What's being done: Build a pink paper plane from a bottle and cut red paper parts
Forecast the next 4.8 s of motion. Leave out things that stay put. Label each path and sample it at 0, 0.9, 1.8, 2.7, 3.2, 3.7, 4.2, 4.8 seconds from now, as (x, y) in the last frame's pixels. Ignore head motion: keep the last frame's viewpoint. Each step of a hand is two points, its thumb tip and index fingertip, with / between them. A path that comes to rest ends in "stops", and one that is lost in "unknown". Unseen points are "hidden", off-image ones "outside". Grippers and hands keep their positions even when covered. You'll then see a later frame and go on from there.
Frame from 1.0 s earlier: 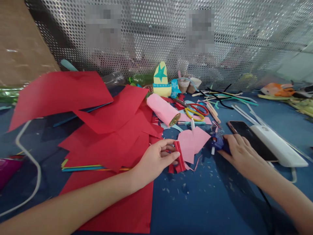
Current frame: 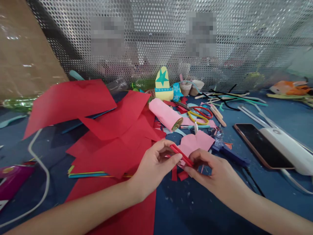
red paper roll: (181, 155) (183, 156) (182, 155) (185, 167) (189, 167) (189, 164) (191, 161) (187, 159)
left hand: (183, 155)/(179, 153) (184, 158)/(180, 157) (179, 153)/(177, 155) (187, 168)/(190, 170) (186, 169)/(191, 173) (184, 167)/(189, 170) (179, 164)/(183, 169) (181, 162)/(181, 166)
right hand: (186, 165)/(189, 168) (193, 161)/(191, 163) (197, 159)/(189, 158) (194, 165)/(189, 167) (196, 168)/(189, 169) (197, 164)/(196, 170) (196, 164)/(196, 155) (198, 158)/(195, 160)

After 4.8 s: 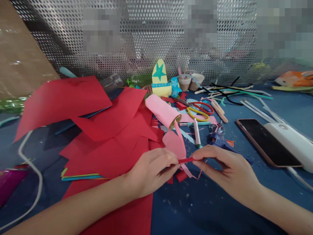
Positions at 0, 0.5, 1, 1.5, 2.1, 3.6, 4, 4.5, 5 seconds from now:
red paper roll: (185, 161) (184, 153) (190, 165) (187, 162) (183, 156) (150, 115) (150, 118) (149, 126) (153, 125)
pink paper offcut: (174, 144) (174, 144) (174, 144) (174, 144) (174, 144) (169, 150) (170, 153) (190, 111) (199, 109)
left hand: (178, 164)/(178, 168) (173, 157)/(175, 160) (178, 169)/(182, 174) (177, 165)/(179, 169) (178, 158)/(177, 161) (146, 123)/(148, 122) (144, 124)/(146, 125) (146, 127)/(147, 128) (148, 128)/(150, 129)
right hand: (197, 159)/(194, 161) (198, 154)/(194, 153) (192, 165)/(190, 167) (192, 158)/(188, 162) (191, 158)/(186, 157) (176, 142)/(171, 134) (177, 142)/(175, 137) (194, 106)/(193, 105) (200, 105)/(199, 103)

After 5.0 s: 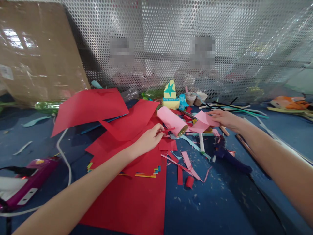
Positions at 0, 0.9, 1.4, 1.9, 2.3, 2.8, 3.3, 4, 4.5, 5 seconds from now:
red paper roll: (167, 131) (173, 135) (178, 147) stops
red paper strip: (168, 145) (172, 150) (187, 174) (184, 157) (178, 154) (191, 190) (186, 173) stops
small curled red paper scrap: (189, 182) (189, 182) (191, 185) (193, 189) (195, 175) (197, 159) (199, 144) stops
left hand: (162, 133)/(164, 134) (164, 137)/(168, 137) (187, 168)/(183, 162) (171, 153)/(175, 153) (169, 154)/(174, 154) (183, 184)/(186, 188) (182, 178)/(185, 177) (183, 180)/(182, 185) (185, 183)/(190, 186) (184, 179)/(183, 186)
right hand: (205, 118)/(204, 117) (181, 151)/(180, 154) (206, 185)/(195, 185) (192, 186)/(182, 178) (195, 162)/(186, 163) (192, 181)/(180, 176) (196, 186)/(192, 183) (197, 178)/(197, 182) (197, 177)/(196, 180) (198, 180)/(193, 183)

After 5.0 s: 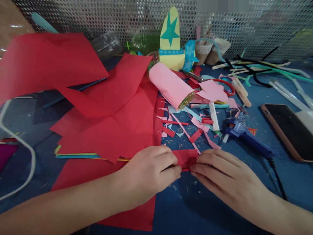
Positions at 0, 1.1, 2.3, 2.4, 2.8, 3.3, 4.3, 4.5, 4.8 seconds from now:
right hand: (200, 172)/(191, 171) (201, 172)/(191, 172) (198, 165)/(194, 168) (200, 167)/(194, 169) (206, 170)/(196, 171) (199, 166)/(200, 172) (197, 167)/(197, 170) (196, 167)/(196, 170) (198, 170)/(191, 171)

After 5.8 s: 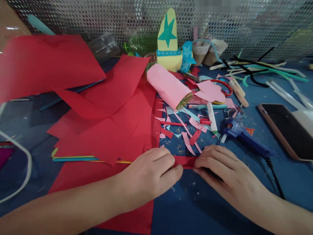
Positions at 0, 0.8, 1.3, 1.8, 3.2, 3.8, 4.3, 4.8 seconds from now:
left hand: (176, 168)/(179, 171) (175, 168)/(179, 168) (177, 171)/(180, 172) (176, 169)/(179, 172) (174, 164)/(179, 167) (172, 166)/(179, 166) (174, 165)/(180, 165) (176, 163)/(178, 163)

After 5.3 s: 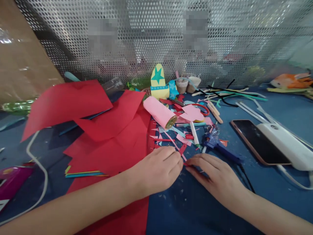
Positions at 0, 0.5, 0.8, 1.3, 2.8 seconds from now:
blue hot glue gun: (220, 148) (220, 148) (220, 148) (220, 148) (229, 141)
red paper strip: (185, 164) (184, 153) (180, 156) (181, 154) (176, 156)
left hand: (177, 165)/(181, 160) (186, 158)/(187, 159) (187, 159)/(187, 157) (183, 156)/(184, 153) (179, 153)/(179, 155)
right hand: (190, 166)/(187, 168) (202, 165)/(194, 160) (199, 171)/(188, 167) (196, 159)/(193, 158) (228, 152)/(225, 145)

